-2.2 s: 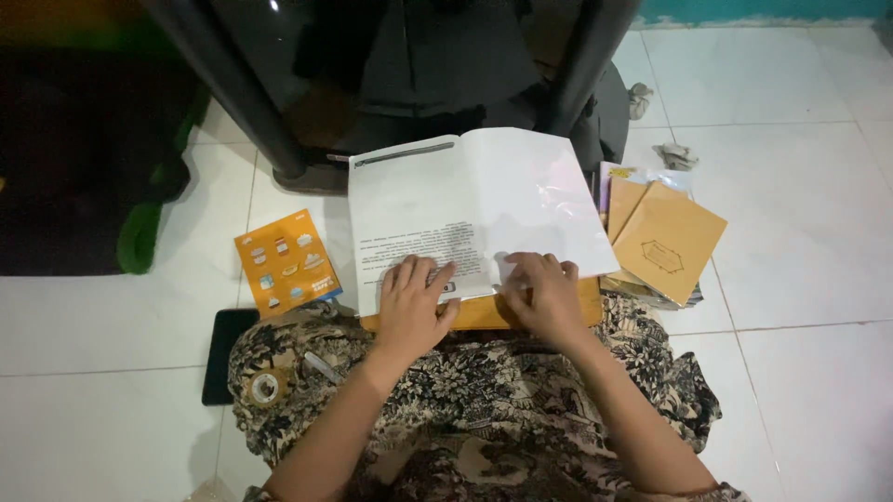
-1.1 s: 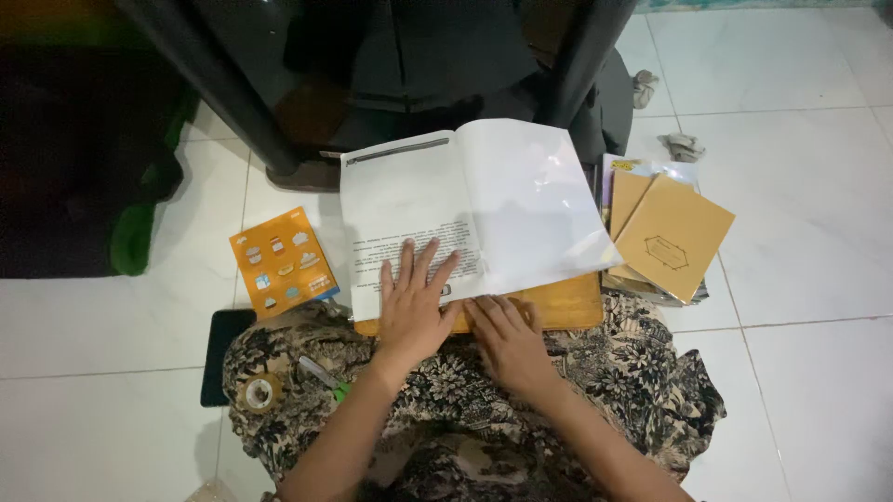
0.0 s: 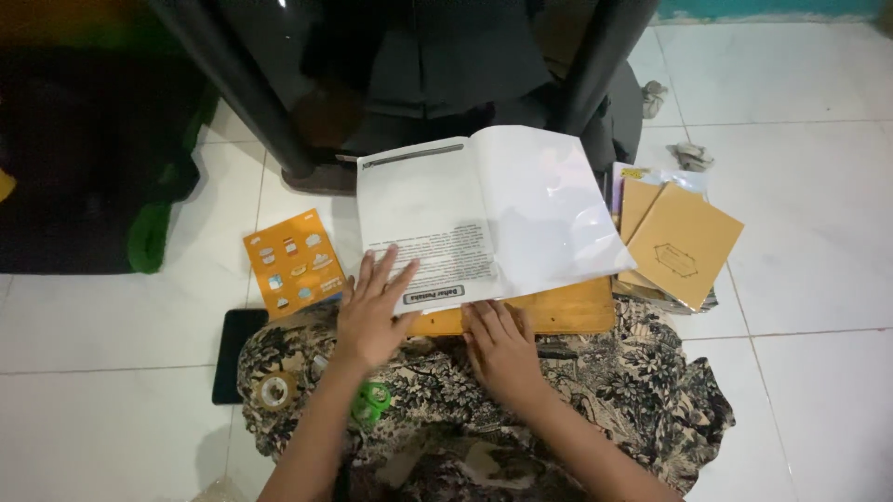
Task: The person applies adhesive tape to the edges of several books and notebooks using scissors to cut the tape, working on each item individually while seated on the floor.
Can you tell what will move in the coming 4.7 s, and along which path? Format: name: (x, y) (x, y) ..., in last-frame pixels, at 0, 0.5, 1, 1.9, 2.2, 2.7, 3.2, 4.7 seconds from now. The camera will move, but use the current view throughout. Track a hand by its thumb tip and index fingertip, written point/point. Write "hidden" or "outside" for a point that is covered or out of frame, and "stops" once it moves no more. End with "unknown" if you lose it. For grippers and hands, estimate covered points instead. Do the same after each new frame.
left hand: (421, 309)/(421, 260) (405, 312)/(408, 267) (390, 313)/(406, 271) (389, 319)/(389, 260) (388, 318)/(384, 257) (376, 319)/(361, 317) (351, 304)/(355, 297) (546, 322)/(546, 294)
right hand: (466, 336)/(467, 301) (430, 348)/(428, 310) (420, 346)/(412, 311) (459, 337)/(450, 303) (484, 331)/(474, 298) (511, 315)/(509, 287) (599, 274)/(635, 248) (623, 263)/(623, 277)

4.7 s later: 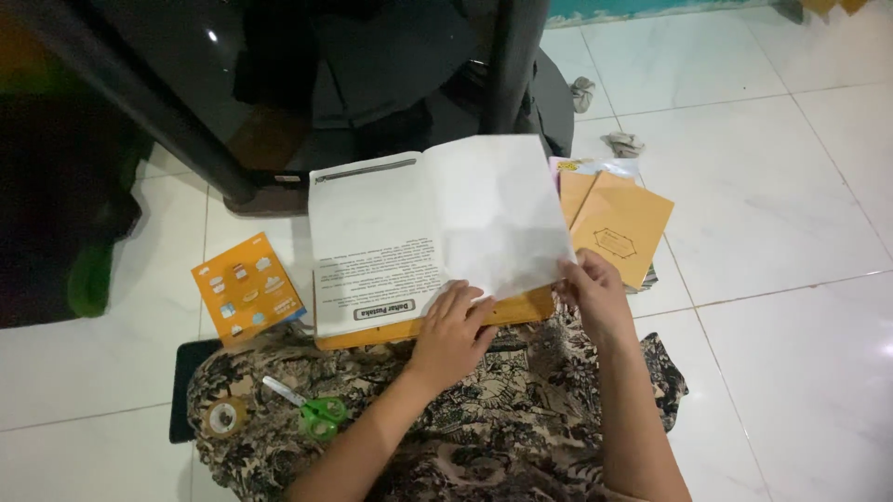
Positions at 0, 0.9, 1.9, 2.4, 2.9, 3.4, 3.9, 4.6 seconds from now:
orange and white plastic-covered textbook: (438, 234) (361, 237) (369, 251) (366, 254) (369, 253) (365, 253) (335, 313) (363, 301)
left hand: (494, 325)/(492, 298) (350, 310)/(333, 298) (313, 334)/(306, 320) (317, 345)/(316, 328) (317, 331)/(310, 322) (331, 340)/(341, 328) (331, 296)/(338, 289) (346, 248)/(359, 244)
right hand: (562, 260)/(564, 274) (401, 327)/(400, 311) (411, 321)/(409, 305) (370, 321)/(356, 282) (371, 334)/(360, 297) (381, 326)/(365, 309) (383, 308)/(369, 293) (373, 261)/(375, 272)

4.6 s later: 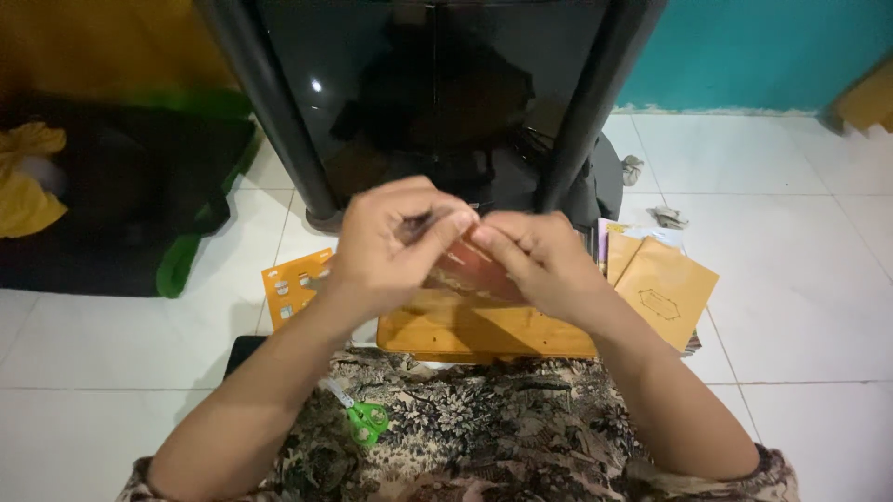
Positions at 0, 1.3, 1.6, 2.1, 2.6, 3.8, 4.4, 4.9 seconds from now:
orange and white plastic-covered textbook: (467, 265) (543, 186) (512, 269) (501, 269) (502, 269) (491, 268) stops
green-handled scissors: (359, 414) (359, 414) (359, 414) (359, 414) (359, 414) (345, 388) (336, 367) (325, 357)
left hand: (462, 221)/(470, 221) (437, 166)/(445, 161) (427, 241)/(421, 219) (437, 266)/(426, 237) (440, 271)/(427, 238) (252, 407)/(229, 373) (286, 401)/(257, 361) (286, 401)/(268, 366)
right hand: (474, 239)/(469, 253) (521, 262)/(518, 239) (431, 333)/(451, 304) (485, 273)/(492, 236) (510, 250)/(533, 218) (340, 401)/(347, 381) (318, 382)/(325, 367) (306, 378)/(306, 375)

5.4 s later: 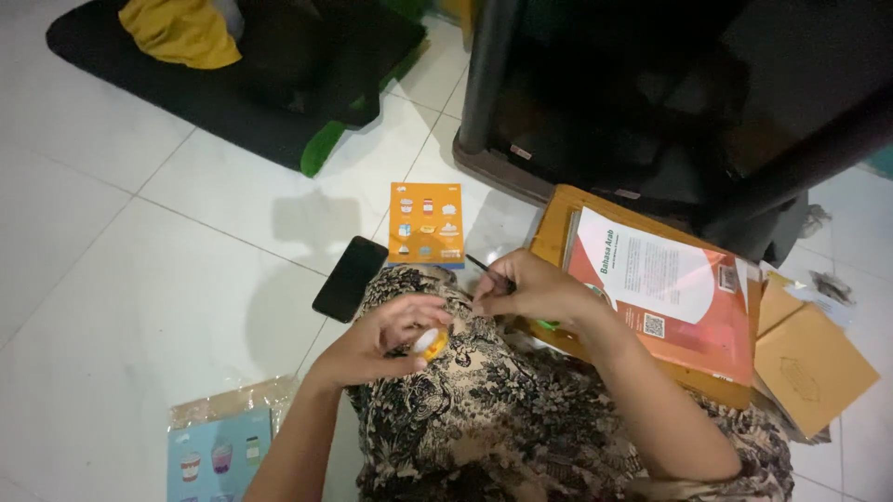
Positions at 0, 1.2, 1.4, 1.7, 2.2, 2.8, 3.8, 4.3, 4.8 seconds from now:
green-handled scissors: (500, 280) (546, 275) (561, 266) (583, 271) (634, 289) (577, 294) (522, 363) (508, 357) (502, 356)
roll of clear adhesive tape: (430, 343) (474, 349) (479, 355) (489, 360) (540, 366) (498, 377) (419, 364) (422, 371) (421, 373)
left hand: (429, 365)/(447, 307) (480, 376)/(502, 316) (483, 383)/(506, 314) (495, 383)/(511, 348) (555, 392)/(586, 354) (510, 408)/(558, 339) (424, 386)/(461, 311) (428, 391)/(465, 317) (430, 392)/(466, 319)
right hand: (477, 313)/(478, 306) (529, 316)/(525, 309) (538, 307)/(537, 299) (564, 307)/(564, 302) (610, 326)/(609, 321) (559, 332)/(559, 325) (527, 403)/(512, 388) (508, 392)/(496, 383) (499, 390)/(490, 381)

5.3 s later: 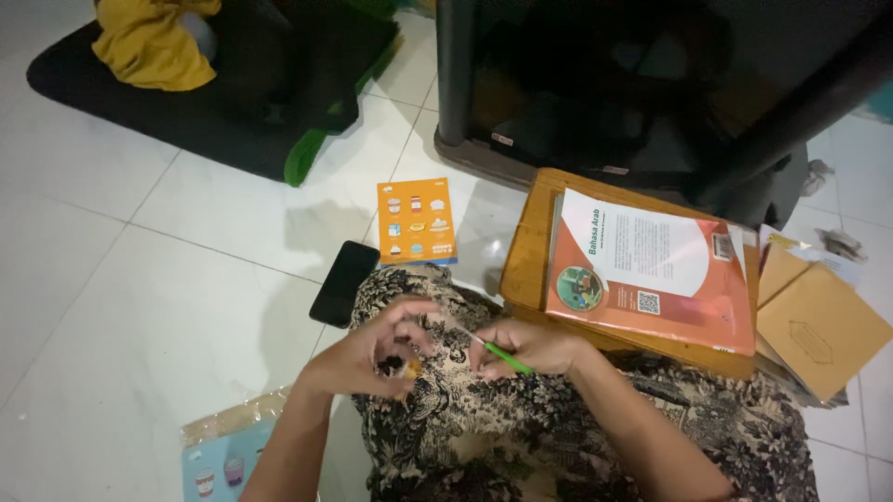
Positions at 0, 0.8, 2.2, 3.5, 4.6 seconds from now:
orange and white plastic-covered textbook: (650, 271) (650, 271) (651, 275) (639, 226) (637, 249)
green-handled scissors: (488, 346) (471, 365) (501, 349) stops
roll of clear adhesive tape: (406, 368) (397, 337) (399, 324) stops
left hand: (416, 388)/(440, 307) (440, 356)/(447, 294) (562, 272)/(550, 258) (567, 255)/(573, 249) (707, 326)/(719, 290)
right hand: (481, 378)/(475, 368) (476, 373)/(475, 352) (720, 283)/(780, 243) (632, 260)/(684, 195) (761, 323)/(813, 301)

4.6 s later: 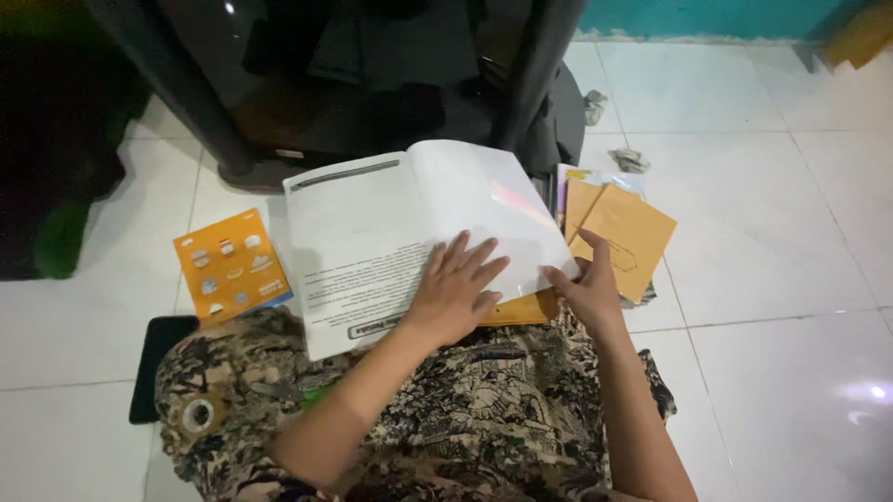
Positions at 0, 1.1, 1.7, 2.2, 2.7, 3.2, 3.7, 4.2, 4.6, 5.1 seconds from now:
left hand: (499, 294)/(503, 256) (504, 328)/(517, 295) (499, 324)/(510, 298) (491, 332)/(512, 298) (490, 334)/(512, 299) (499, 335)/(516, 292) (502, 327)/(523, 282) (502, 324)/(521, 286) stops
right hand: (550, 269)/(584, 234) (592, 254)/(597, 246) (538, 283)/(545, 286) (533, 287)/(545, 283) (530, 289)/(544, 282) (533, 288)/(544, 284) (532, 284)/(542, 283) (532, 286)/(543, 284) (532, 285)/(544, 282) (531, 288)/(550, 282)

